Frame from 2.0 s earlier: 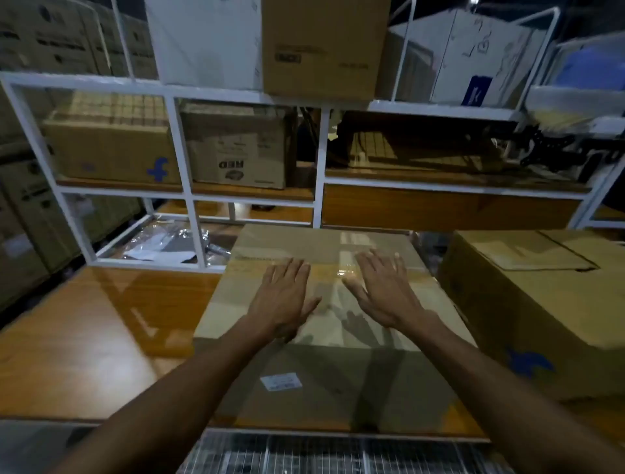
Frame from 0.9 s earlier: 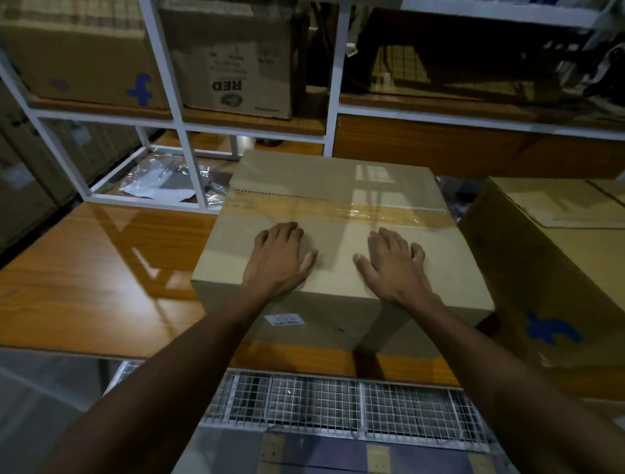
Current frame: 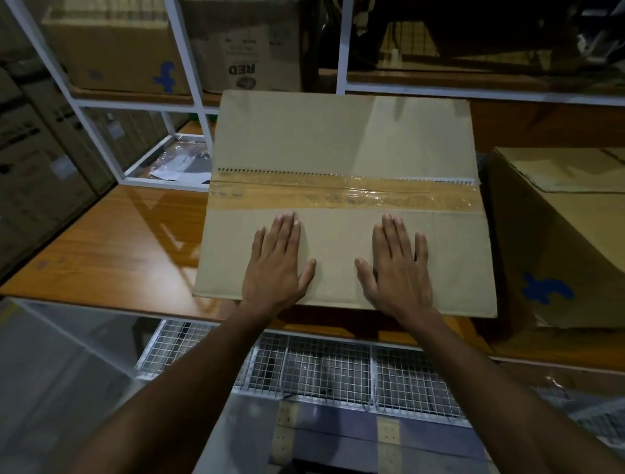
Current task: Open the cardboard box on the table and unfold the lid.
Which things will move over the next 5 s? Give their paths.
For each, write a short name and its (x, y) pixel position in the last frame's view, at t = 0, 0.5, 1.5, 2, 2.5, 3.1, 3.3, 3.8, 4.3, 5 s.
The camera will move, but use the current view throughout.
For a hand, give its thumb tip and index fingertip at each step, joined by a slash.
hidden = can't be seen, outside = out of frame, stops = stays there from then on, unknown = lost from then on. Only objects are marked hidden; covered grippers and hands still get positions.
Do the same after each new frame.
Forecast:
large beige Stayfree cardboard box: (344, 207) (344, 182) (341, 189) (341, 205) (337, 213) (342, 214) (341, 216) (335, 216) (335, 231) (322, 219)
left hand: (311, 258)/(292, 220) (315, 256)/(296, 219) (314, 267)/(297, 232) (320, 246)/(303, 204) (317, 194)/(298, 180) (316, 108)/(298, 138) (316, 121)/(306, 125) (306, 156)/(297, 151) (302, 200)/(292, 169) (306, 245)/(290, 206)
right hand: (362, 260)/(384, 225) (354, 258)/(376, 224) (342, 248)/(355, 206) (353, 258)/(357, 217) (367, 169)/(377, 158) (375, 136)/(384, 130) (377, 142)/(384, 137) (379, 169)/(391, 152) (385, 214)/(401, 179) (359, 259)/(375, 226)

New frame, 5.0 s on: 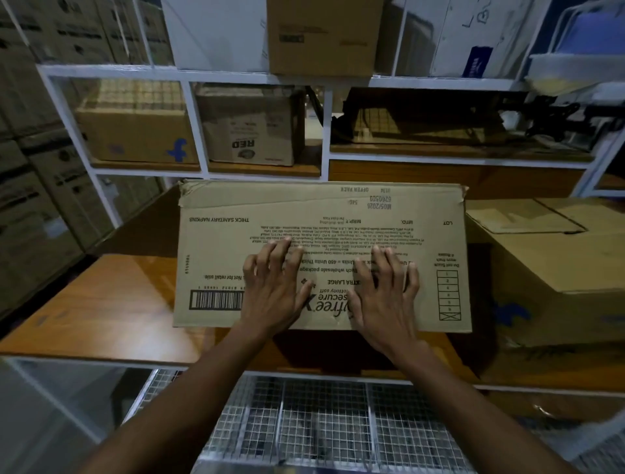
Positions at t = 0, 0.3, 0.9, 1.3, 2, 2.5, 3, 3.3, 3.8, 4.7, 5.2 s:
large beige Stayfree cardboard box: (322, 259) (323, 264) (319, 283) (319, 283) (321, 284) (322, 282) (319, 286) (317, 282) (311, 287) (305, 295) (283, 293)
left hand: (309, 281)/(295, 250) (301, 279)/(291, 254) (303, 279)/(293, 267) (302, 276)/(294, 269) (294, 270)/(289, 259) (308, 238)/(298, 225) (312, 177)/(299, 190) (323, 223)/(317, 233) (313, 312)/(311, 295) (319, 301)/(306, 300) (331, 309)/(330, 296)
right hand: (353, 291)/(364, 263) (344, 289)/(353, 262) (330, 296)/(334, 275) (318, 285)/(327, 278) (317, 256)/(324, 255) (318, 259)/(321, 255) (324, 179)/(328, 185) (325, 221)/(327, 226) (330, 308)/(325, 299) (333, 305)/(336, 289) (368, 292)/(377, 267)

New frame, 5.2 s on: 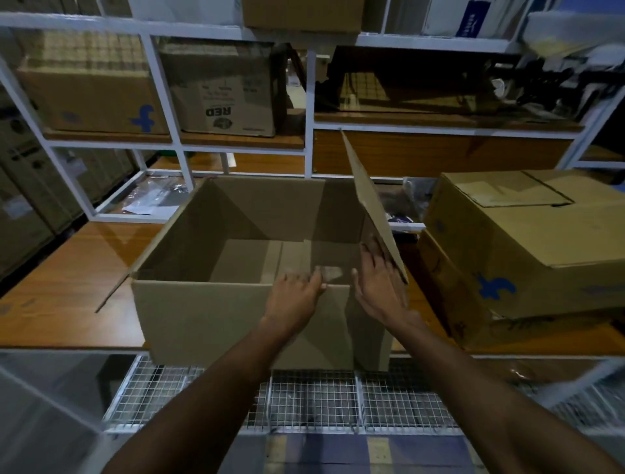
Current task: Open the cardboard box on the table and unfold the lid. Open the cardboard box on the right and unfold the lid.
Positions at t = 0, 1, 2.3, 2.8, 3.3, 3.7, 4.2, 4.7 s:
large beige Stayfree cardboard box: (269, 272) (237, 281) (290, 263) stops
yellow-brown Flipkart cardboard box: (527, 239) (527, 239) (527, 239) (527, 239) (527, 239) (520, 252) (519, 243) (544, 180)
left hand: (318, 289)/(316, 276) (322, 293)/(306, 296) (470, 263)/(458, 244) (555, 217)/(529, 201) (529, 195)/(498, 182) (517, 192)/(487, 178) (522, 183)/(494, 170) (552, 152)/(541, 114)
right hand: (355, 271)/(365, 244) (351, 277)/(359, 258) (475, 250)/(474, 238) (565, 208)/(571, 200) (570, 201)/(577, 197) (574, 192)/(567, 181) (594, 185)/(582, 171) outside

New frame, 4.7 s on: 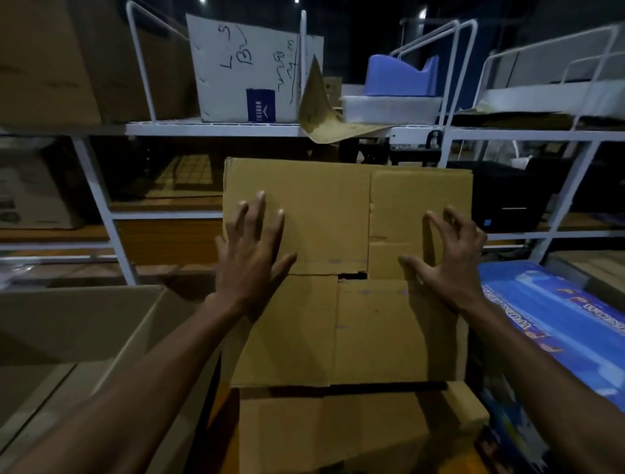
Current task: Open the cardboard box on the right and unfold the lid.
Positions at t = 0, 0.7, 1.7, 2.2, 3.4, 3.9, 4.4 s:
yellow-brown Flipkart cardboard box: (347, 274) (337, 303) (341, 264) (334, 311) (336, 354) (343, 360) (344, 355)
left hand: (295, 254)/(278, 211) (268, 278)/(239, 203) (246, 317)/(235, 280) (277, 378)/(253, 307) (300, 352)/(306, 323) (228, 320)/(226, 313) (210, 352)/(193, 319)
right hand: (402, 256)/(430, 214) (410, 272)/(450, 194) (403, 316)/(444, 282) (353, 337)/(378, 291) (316, 347)/(312, 336) (228, 363)/(240, 370) (214, 359)/(226, 351)

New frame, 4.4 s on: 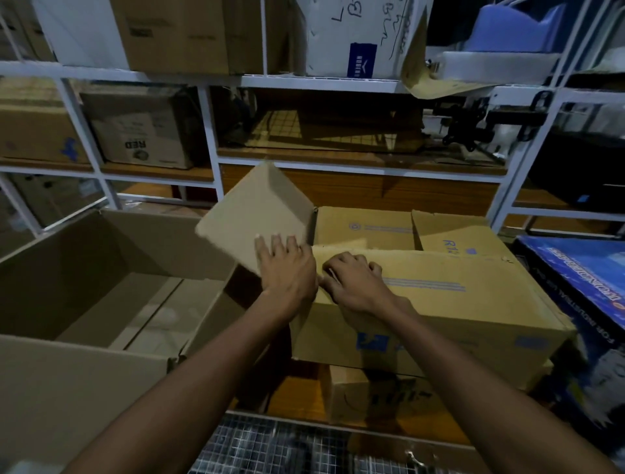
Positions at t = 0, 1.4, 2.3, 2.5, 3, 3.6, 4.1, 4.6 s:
yellow-brown Flipkart cardboard box: (425, 293) (411, 312) (400, 309) (399, 308) (398, 314) (409, 311) (423, 316) (427, 326)
left hand: (317, 268)/(302, 242) (377, 206)/(360, 218) (363, 319)/(350, 315) (358, 314)/(349, 315) (429, 303)/(419, 308) (514, 311)/(500, 299) (519, 320)/(492, 322) (425, 311)/(409, 326)
right hand: (320, 273)/(326, 272) (398, 252)/(390, 247) (373, 335)/(377, 322) (372, 326)/(380, 315) (438, 287)/(450, 286) (530, 304)/(525, 289) (543, 305)/(530, 292) (476, 311)/(473, 318)

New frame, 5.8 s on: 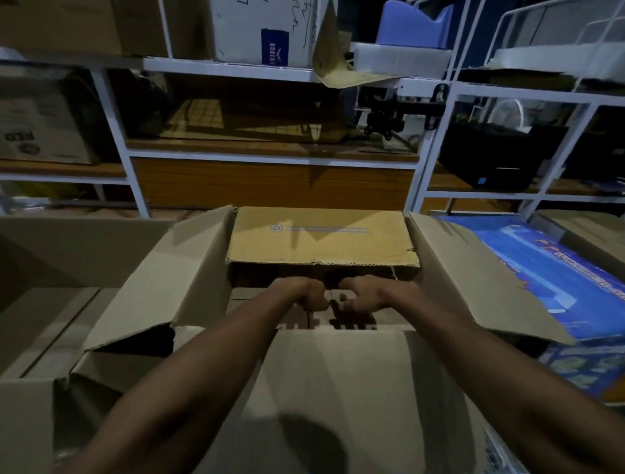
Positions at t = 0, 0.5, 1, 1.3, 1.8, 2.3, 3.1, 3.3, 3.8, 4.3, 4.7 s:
yellow-brown Flipkart cardboard box: (322, 327) (332, 285) (330, 279) (329, 283) (319, 311) (322, 309) (252, 275) (171, 279) outside outside outside
left hand: (323, 300)/(312, 290) (319, 230)/(309, 194) (318, 231)/(312, 197) (320, 236)/(313, 203) (305, 282)/(296, 281) (296, 356)/(290, 326) (180, 316)/(179, 300) (92, 324)/(82, 306) outside outside outside
right hand: (340, 304)/(337, 284) (332, 223)/(333, 196) (332, 220)/(333, 198) (332, 228)/(334, 205) (320, 276)/(325, 262) (349, 364)/(349, 327) (297, 344)/(310, 316) (228, 342)/(239, 308) outside outside outside

